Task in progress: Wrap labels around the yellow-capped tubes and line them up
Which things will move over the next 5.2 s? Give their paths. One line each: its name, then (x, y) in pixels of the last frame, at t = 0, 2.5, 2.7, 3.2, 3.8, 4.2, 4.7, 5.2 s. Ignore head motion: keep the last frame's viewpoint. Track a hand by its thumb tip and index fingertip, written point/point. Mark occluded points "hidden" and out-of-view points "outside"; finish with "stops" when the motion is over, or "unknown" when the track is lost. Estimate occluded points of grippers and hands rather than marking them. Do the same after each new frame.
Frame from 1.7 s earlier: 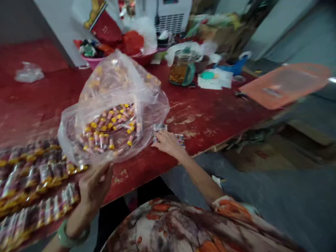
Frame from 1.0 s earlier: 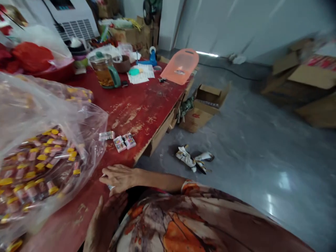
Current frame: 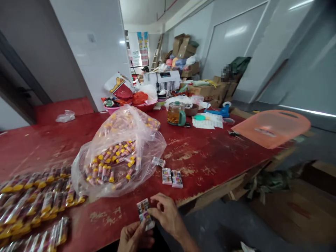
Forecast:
stack of printed label sleeves: (145, 213) (83, 244) (87, 242) (84, 243) (86, 248) (85, 250) outside outside
yellow-capped tube: hidden hidden outside (111, 241) (109, 245) outside outside outside
left hand: (147, 223)/(150, 228) (87, 240)/(92, 236) (92, 237)/(98, 233) (90, 236)/(94, 236) (94, 235)/(96, 232) (93, 235)/(94, 237) (93, 239)/(96, 236) (92, 240)/(96, 235)

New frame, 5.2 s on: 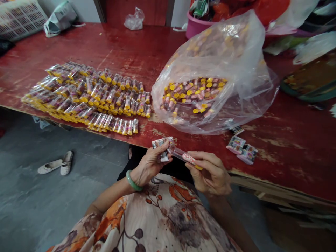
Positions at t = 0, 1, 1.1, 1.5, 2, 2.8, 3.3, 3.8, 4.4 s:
stack of printed label sleeves: (162, 147) (161, 145) (160, 146) (162, 148) (164, 153) (163, 153) (117, 111) (115, 95) (155, 127)
yellow-capped tube: (187, 158) (172, 147) (172, 148) (175, 150) (177, 152) (176, 152) (126, 107) hidden hidden
left hand: (170, 142)/(169, 141) (173, 146)/(170, 145) (173, 147)/(172, 145) (176, 151)/(173, 149) (179, 161)/(175, 157) (180, 162)/(177, 158) (132, 114)/(125, 119) (127, 97)/(119, 101) (163, 126)/(160, 126)
right hand: (191, 164)/(195, 163) (176, 162)/(175, 153) (182, 159)/(179, 149) (181, 163)/(181, 153) (184, 162)/(181, 162) (182, 165)/(180, 164) (176, 155)/(175, 155) (201, 115)/(197, 118) (191, 125)/(189, 121)

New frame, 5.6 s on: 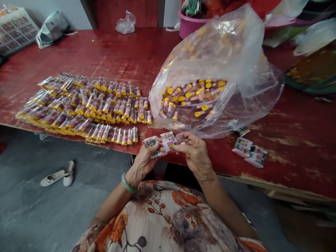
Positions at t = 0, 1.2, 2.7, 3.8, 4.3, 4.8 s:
stack of printed label sleeves: (153, 145) (156, 150) (155, 152) (156, 155) (161, 160) (161, 160)
yellow-capped tube: (182, 145) (175, 160) (177, 163) (170, 160) (174, 158) (174, 156)
left hand: (162, 141)/(160, 140) (167, 144)/(164, 150) (163, 145)/(164, 151) (170, 160)/(166, 161) (177, 168)/(172, 171) (173, 164)/(169, 171)
right hand: (174, 146)/(178, 139) (181, 166)/(176, 162) (178, 168)/(175, 161) (175, 170)/(175, 164) (181, 167)/(179, 162) (180, 165)/(176, 162)

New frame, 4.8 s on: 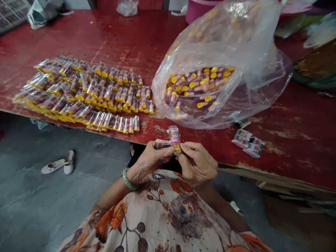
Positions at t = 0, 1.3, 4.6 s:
stack of printed label sleeves: (162, 145) (118, 137) (180, 117)
yellow-capped tube: (175, 141) (129, 128) hidden
large clear plastic bag of tubes: (220, 68) (220, 68) (214, 66)
left hand: (174, 148)/(169, 155) (128, 135)/(126, 142) (186, 111)/(183, 113)
right hand: (181, 150)/(178, 145) (167, 149)/(165, 150) (193, 94)/(193, 87)

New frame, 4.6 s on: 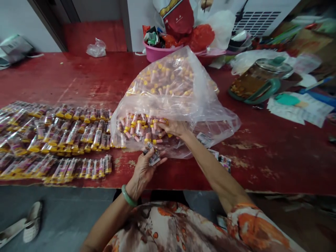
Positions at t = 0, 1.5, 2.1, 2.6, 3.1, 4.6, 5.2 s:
stack of printed label sleeves: (151, 153) (130, 174) (124, 180) (126, 185) (128, 190) (126, 201) (125, 201)
yellow-capped tube: hidden (157, 179) (135, 178) (139, 184) (142, 185) (138, 192) (138, 193)
left hand: (155, 147)/(154, 148) (138, 165)/(138, 168) (134, 177)/(135, 171) (138, 190)/(140, 181) (138, 194)/(143, 190) (136, 203)/(138, 197) (136, 202)/(137, 198)
right hand: (161, 125)/(160, 119) (161, 185)/(164, 179) (140, 193)/(140, 183) (149, 192)/(143, 196) (148, 198)/(146, 206) (146, 205)/(141, 214) (147, 207)/(145, 215)

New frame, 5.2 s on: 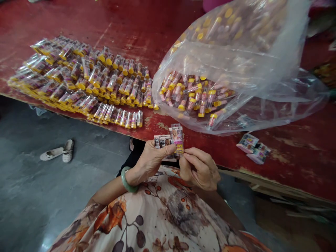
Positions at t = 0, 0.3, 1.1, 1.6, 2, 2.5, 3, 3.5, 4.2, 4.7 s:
stack of printed label sleeves: (163, 143) (156, 141) (135, 129) (128, 130) (125, 133) (160, 132) (163, 138) (162, 140) (161, 134) (158, 137)
yellow-capped tube: (177, 139) (168, 138) (146, 119) (138, 119) (146, 120) stops
yellow-capped tube: hidden hidden hidden hidden hidden (202, 103) (180, 153) (182, 155) (196, 152) (180, 148)
left hand: (178, 144)/(174, 144) (169, 140)/(168, 141) (143, 125)/(144, 128) (135, 123)/(136, 128) (131, 125)/(131, 128) (170, 131)/(166, 128) (177, 140)/(172, 136) (176, 140)/(174, 138) (175, 130)/(169, 133) (170, 135)/(167, 134)
right hand: (182, 153)/(183, 156) (175, 151)/(176, 149) (149, 125)/(146, 127) (137, 114)/(135, 111) (162, 112)/(161, 114) (201, 103)/(200, 96) (177, 141)/(175, 144) (175, 143)/(175, 147) (199, 156)/(202, 153) (177, 156)/(187, 154)

